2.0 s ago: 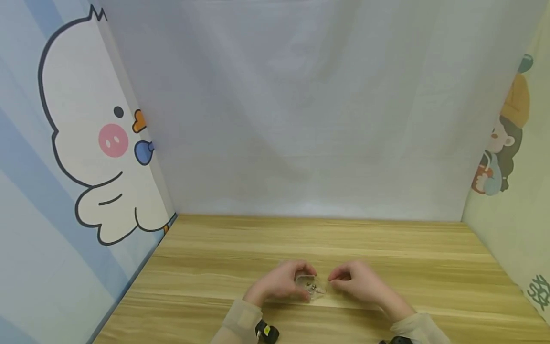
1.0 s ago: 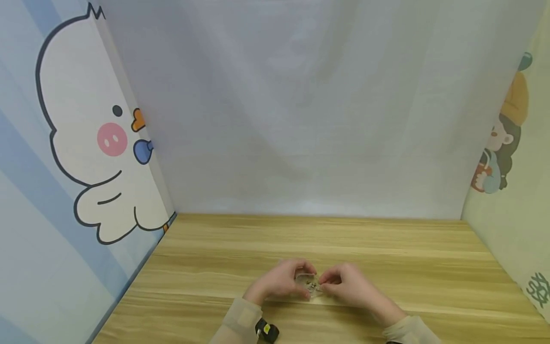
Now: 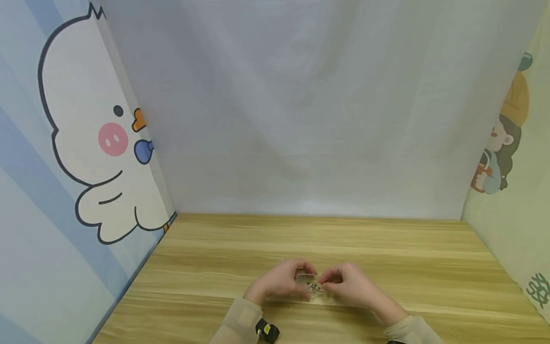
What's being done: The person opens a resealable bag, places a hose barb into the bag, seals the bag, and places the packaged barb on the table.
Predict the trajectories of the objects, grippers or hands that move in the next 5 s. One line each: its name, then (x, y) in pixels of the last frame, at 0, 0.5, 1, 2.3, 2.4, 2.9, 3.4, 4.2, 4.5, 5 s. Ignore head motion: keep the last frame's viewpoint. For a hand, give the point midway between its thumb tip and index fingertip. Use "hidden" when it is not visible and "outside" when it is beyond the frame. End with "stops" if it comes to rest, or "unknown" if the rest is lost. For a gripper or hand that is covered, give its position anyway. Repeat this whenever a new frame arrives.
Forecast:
small metal hose barb: hidden hidden hidden hidden hidden (344, 265) (344, 269) (343, 271) (342, 273) (335, 275)
right hand: (315, 279) (317, 277) (324, 273) (336, 265) (337, 265) (337, 262) (336, 265) (336, 266) (334, 267) (329, 270)

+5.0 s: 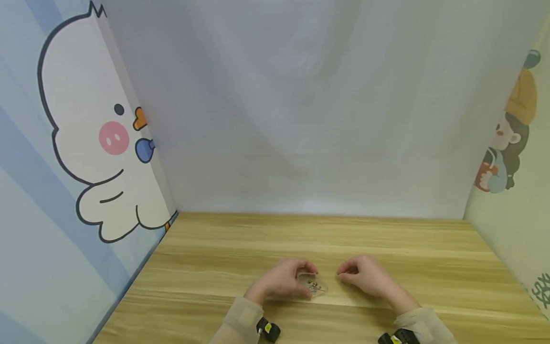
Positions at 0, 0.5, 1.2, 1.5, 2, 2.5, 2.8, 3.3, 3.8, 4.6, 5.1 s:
clear resealable bag: (311, 285) (311, 285) (310, 286) (310, 286) (310, 285) (311, 285) (310, 285) (308, 285) (306, 281) (308, 281) (312, 268)
small metal hose barb: (337, 276) (331, 278) (321, 283) (320, 283) hidden hidden hidden hidden hidden hidden hidden
left hand: (310, 279) (310, 279) (310, 279) (310, 279) (310, 279) (310, 278) (310, 278) (310, 278) (311, 262) (310, 257) (309, 247)
right hand: (331, 271) (325, 274) (316, 279) (314, 278) (314, 278) (315, 280) (315, 282) (312, 285) (320, 275) (326, 272) (328, 257)

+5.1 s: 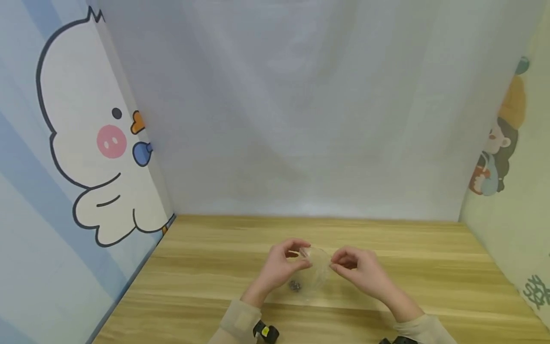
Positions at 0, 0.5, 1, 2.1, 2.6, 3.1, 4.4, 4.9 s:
clear resealable bag: (309, 270) (320, 269) (327, 261) (326, 262) (326, 260) (325, 262) (323, 265) (326, 270)
left hand: (306, 249) (309, 245) (308, 240) (305, 238) (307, 238) (310, 237) (316, 246) (320, 249)
right hand: (324, 259) (331, 245) (338, 242) (338, 243) (335, 241) (333, 246) (330, 250) (329, 252)

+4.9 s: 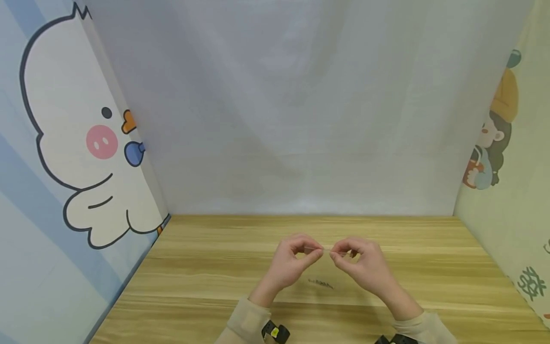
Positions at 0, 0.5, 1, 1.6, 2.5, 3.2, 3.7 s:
left hand: (317, 246) (320, 249) (320, 251) (308, 243) (305, 254) (301, 254) (299, 261)
right hand: (325, 250) (323, 252) (323, 253) (329, 249) (327, 256) stops

